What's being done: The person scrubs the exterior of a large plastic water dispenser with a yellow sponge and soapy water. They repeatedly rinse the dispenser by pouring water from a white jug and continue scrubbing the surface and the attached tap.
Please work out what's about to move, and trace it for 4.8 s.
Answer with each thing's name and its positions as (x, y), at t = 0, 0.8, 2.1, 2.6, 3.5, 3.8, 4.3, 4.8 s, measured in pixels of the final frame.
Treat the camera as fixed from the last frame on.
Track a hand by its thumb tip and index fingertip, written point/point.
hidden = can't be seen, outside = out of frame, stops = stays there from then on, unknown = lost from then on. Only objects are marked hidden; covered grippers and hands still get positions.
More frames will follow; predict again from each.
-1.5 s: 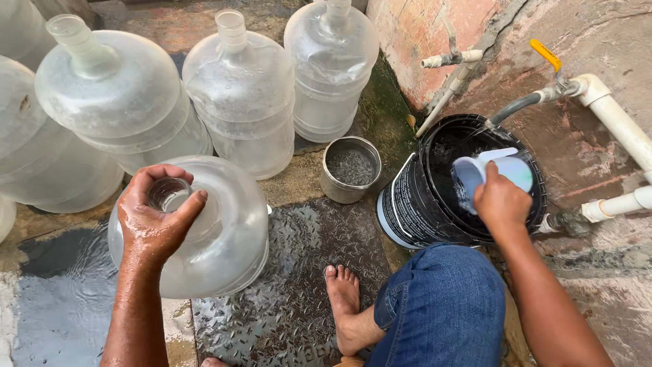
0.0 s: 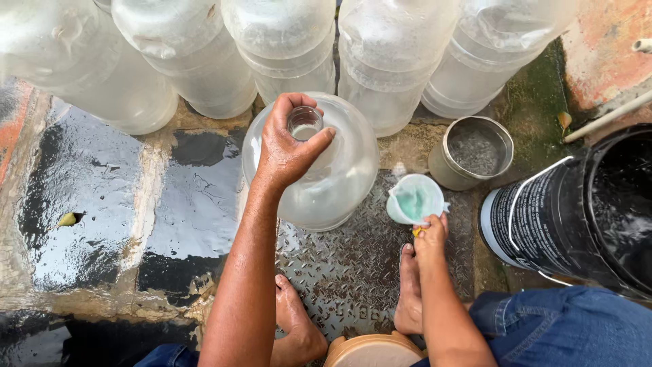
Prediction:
clear plastic water dispenser bottle with tap: (314, 163) (307, 163) (269, 217) (278, 219) (312, 197) (318, 192) (280, 208) (234, 213)
small yellow sponge: (418, 231) (359, 128) hidden (354, 180) (347, 157) (337, 223) (349, 177) (342, 194)
left hand: (331, 131)/(311, 104) (340, 134)/(314, 109) (173, 224)/(152, 213) (172, 196)/(154, 200) (328, 190)/(300, 160) (339, 180)/(311, 155) (204, 200)/(180, 196) (98, 243)/(52, 223)
right hand: (425, 205)/(435, 190) (358, 157)/(360, 137) (328, 161)/(332, 148) (358, 173)/(356, 165) (353, 182)/(350, 159) (327, 248)/(335, 211) (354, 184)/(350, 163) (363, 179)/(352, 180)

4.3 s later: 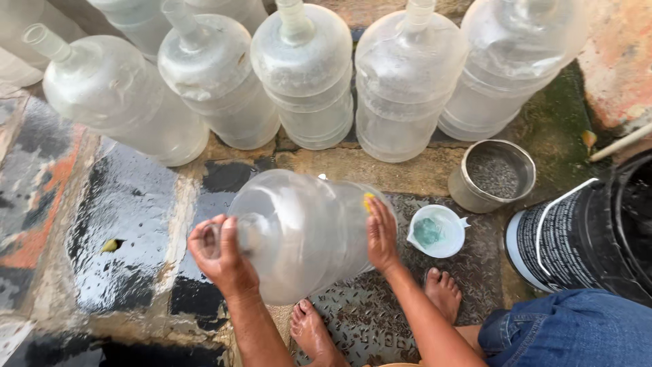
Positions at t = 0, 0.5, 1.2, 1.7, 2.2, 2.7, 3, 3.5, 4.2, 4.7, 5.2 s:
clear plastic water dispenser bottle with tap: (304, 234) (262, 240) (326, 181) (376, 66) (295, 49) (330, 52) (326, 54) (341, 45) (321, 54) stops
small yellow sponge: (369, 203) (363, 218) (446, 160) outside hidden hidden hidden hidden hidden hidden hidden
left hand: (235, 228)/(213, 224) (147, 270)/(111, 252) (197, 202)/(181, 186) (355, 174)/(349, 157) (355, 158)/(348, 139) (350, 162)/(339, 142) (350, 163)/(336, 142) (352, 161)/(332, 139) (352, 165)/(328, 140) (346, 162)/(327, 140) (322, 155)/(325, 137)
right hand: (375, 209)/(370, 189) (383, 205)/(372, 205) (475, 144)/(452, 151) outside/(628, 4) (350, 159)/(331, 169) (352, 162)/(334, 169) (353, 165)/(336, 171) (355, 167)/(338, 172) (355, 166)/(340, 168) (355, 165)/(340, 165) (384, 154)/(368, 146)

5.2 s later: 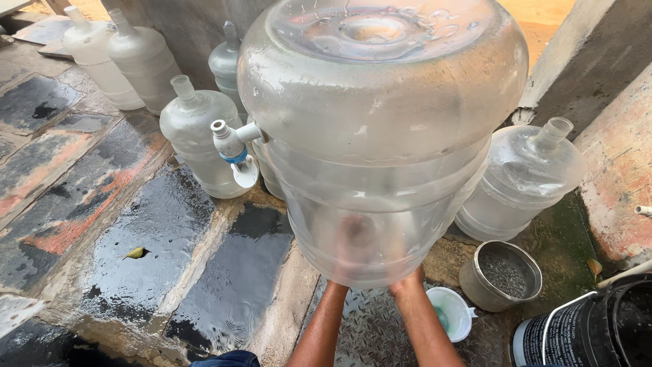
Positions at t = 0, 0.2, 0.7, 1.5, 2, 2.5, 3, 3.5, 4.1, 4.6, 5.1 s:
clear plastic water dispenser bottle with tap: (375, 143) (349, 137) (342, 229) (330, 257) (324, 263) (330, 268) (321, 273) (311, 286) (318, 291) (314, 274) (330, 272)
small yellow sponge: hidden (392, 222) (448, 316) (364, 269) (334, 265) (332, 263) (357, 248) (367, 258) (364, 260) (334, 253) (349, 233)
left hand: (356, 215)/(360, 202) (365, 217)/(364, 203) (252, 258)/(245, 235) (273, 270)/(278, 245) (255, 282)/(268, 253) (259, 286)/(275, 261) (255, 261)/(233, 250) (240, 258)/(207, 263) (241, 254)/(208, 262) (256, 247)/(215, 250) (290, 239)/(251, 231)
right hand: (409, 227)/(395, 218) (422, 224)/(406, 215) (442, 315)/(444, 309) (364, 279)/(370, 264) (339, 285)/(350, 255) (349, 278)/(347, 248) (351, 258)/(358, 242) (356, 264)/(361, 249) (346, 269)/(359, 253) (339, 274)/(342, 249) (357, 246)/(357, 227)

